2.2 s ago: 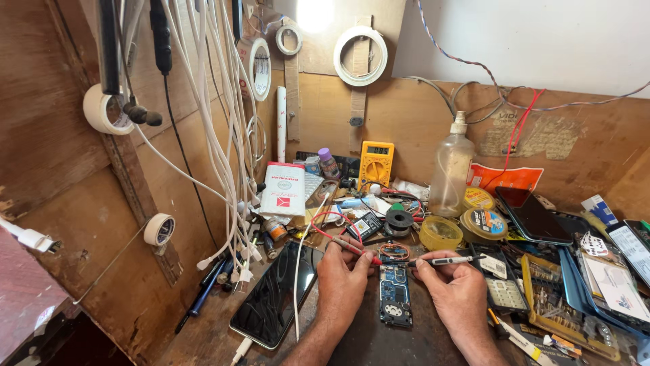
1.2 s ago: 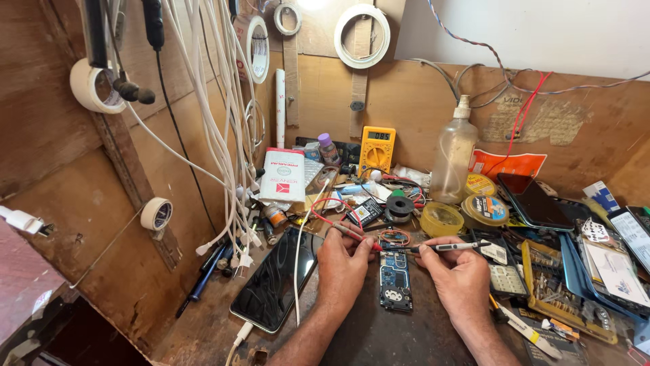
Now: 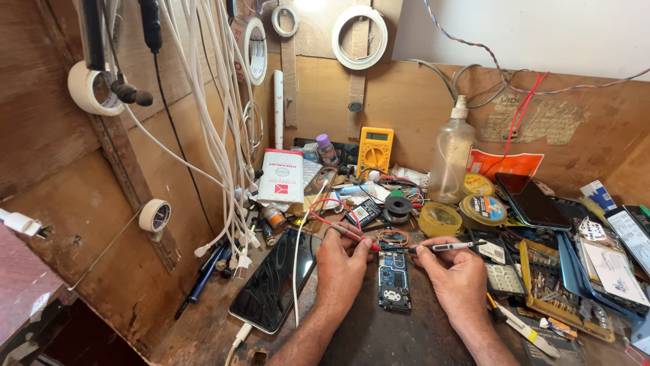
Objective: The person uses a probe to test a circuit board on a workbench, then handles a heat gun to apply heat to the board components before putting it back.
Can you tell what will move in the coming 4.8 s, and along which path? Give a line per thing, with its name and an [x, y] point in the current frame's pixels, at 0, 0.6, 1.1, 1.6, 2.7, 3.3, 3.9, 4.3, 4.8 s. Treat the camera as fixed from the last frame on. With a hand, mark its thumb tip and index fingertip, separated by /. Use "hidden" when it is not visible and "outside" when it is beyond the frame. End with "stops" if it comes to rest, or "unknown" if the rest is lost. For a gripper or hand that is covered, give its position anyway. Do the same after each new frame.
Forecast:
left hand: [368, 240]/[360, 236] [369, 239]/[359, 235] [369, 240]/[359, 235] [368, 240]/[361, 237] [368, 239]/[360, 236] [368, 240]/[360, 236] [368, 240]/[360, 237] [367, 240]/[359, 238] [366, 232]/[356, 221]
right hand: [421, 250]/[420, 248] [421, 248]/[419, 247] [422, 249]/[420, 248] [419, 250]/[419, 249] [415, 253]/[416, 251] [415, 252]/[416, 249] [416, 253]/[417, 250] [416, 253]/[417, 250] [420, 245]/[422, 233]

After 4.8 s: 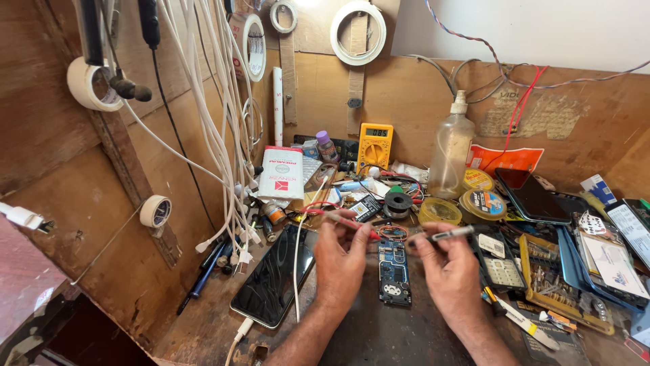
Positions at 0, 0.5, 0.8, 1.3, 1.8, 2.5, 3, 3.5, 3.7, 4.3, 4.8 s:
red multimeter probe: [352, 225] [357, 202] [335, 188] [326, 216] stops
blue phone circuit board: [393, 272] [393, 272] [393, 272] [398, 258] [396, 264] [369, 262] stops
heat gun with red hose: hidden hidden hidden hidden hidden outside outside [11, 65] [36, 70] outside hidden
left hand: [366, 226]/[356, 216] [368, 203]/[358, 210] [346, 182]/[316, 180] [393, 277]/[380, 233] [372, 286]/[390, 238] outside/[62, 332] outside [31, 137]/[4, 120] [42, 130]/[37, 115] outside unknown
right hand: [420, 240]/[422, 227] [414, 242]/[410, 229] [436, 234]/[436, 228] [434, 234]/[434, 234] [431, 237]/[431, 236] [286, 291]/[292, 270] outside [16, 192]/[30, 125] outside/[3, 103] outside outside

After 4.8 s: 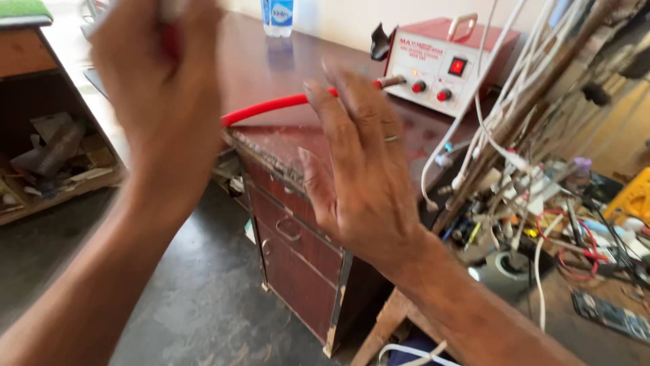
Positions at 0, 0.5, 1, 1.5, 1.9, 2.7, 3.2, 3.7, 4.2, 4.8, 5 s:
blue phone circuit board: [612, 315] [612, 315] [612, 315] [612, 315] [612, 315] [612, 345] [623, 356] stops
heat gun with red hose: [171, 20] outside outside outside outside outside outside outside outside outside outside
left hand: [190, 23]/[190, 48] outside outside outside outside outside outside outside outside outside outside
right hand: [309, 156]/[322, 93] [357, 314]/[413, 244] outside outside outside [615, 365]/[647, 331] outside outside outside outside outside

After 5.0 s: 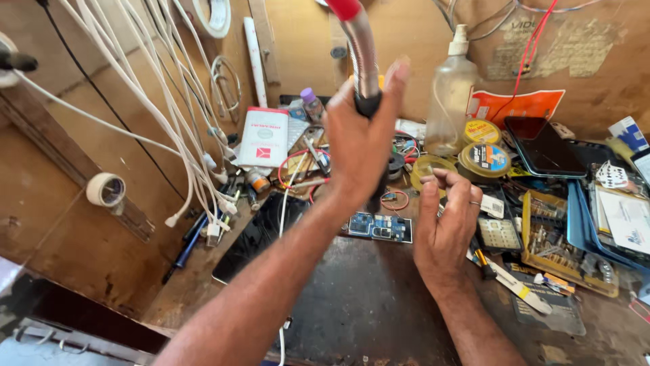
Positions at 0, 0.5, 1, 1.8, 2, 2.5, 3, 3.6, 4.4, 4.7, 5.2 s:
heat gun with red hose: [368, 106] [351, 109] [347, 118] [355, 122] [346, 102] [339, 121] [351, 118] [336, 113] [359, 117] [349, 116] [354, 104]
left hand: [399, 73]/[386, 110] [381, 68]/[370, 107] [378, 86]/[373, 119] [385, 89]/[375, 127] [376, 64]/[363, 103] [367, 87]/[364, 118] [378, 84]/[365, 124] [363, 76]/[354, 117] [387, 86]/[378, 117] [374, 85]/[368, 123] [380, 78]/[374, 109]
right hand: [427, 186]/[435, 179] [430, 187]/[438, 179] [430, 186]/[438, 178] [432, 186]/[439, 180] [431, 187]/[439, 180] [429, 187]/[438, 179] [429, 190]/[425, 189] [445, 207]/[433, 195] [442, 205]/[434, 193] [443, 201]/[437, 191] [445, 186]/[446, 185]

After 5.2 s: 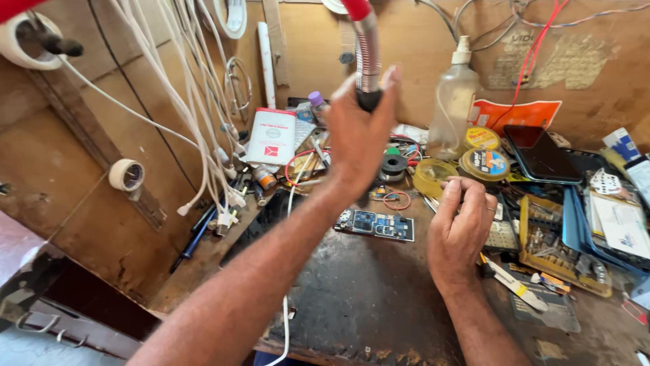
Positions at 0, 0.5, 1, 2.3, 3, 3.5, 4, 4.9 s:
heat gun with red hose: [369, 101] [364, 113] [373, 97] [368, 107] [351, 105] [368, 107] [372, 113] [371, 100]
left hand: [395, 77]/[388, 107] [390, 84]/[387, 115] [401, 69]/[391, 104] [396, 78]/[385, 115] [379, 75]/[360, 115] [397, 81]/[386, 115] [401, 87]/[388, 120] [398, 73]/[386, 108]

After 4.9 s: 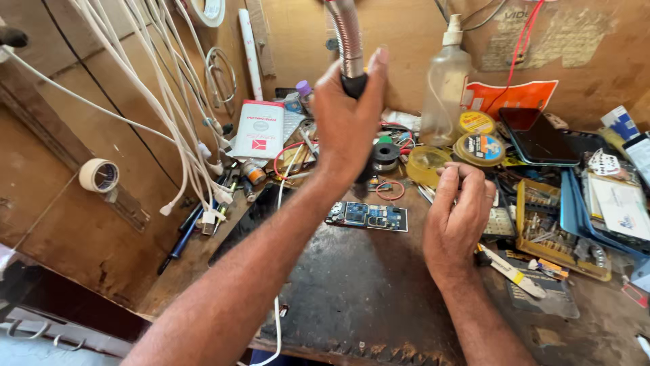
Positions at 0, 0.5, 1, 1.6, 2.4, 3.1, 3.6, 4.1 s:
heat gun with red hose: [354, 86] [333, 89] [352, 93] [341, 99] [352, 79] [342, 81] [337, 96] [348, 81]
left hand: [382, 56]/[371, 94] [361, 57]/[351, 99] [379, 64]/[368, 105] [365, 69]/[364, 103] [383, 50]/[375, 88] [370, 46]/[364, 86] [366, 65]/[351, 104] [377, 49]/[369, 88]

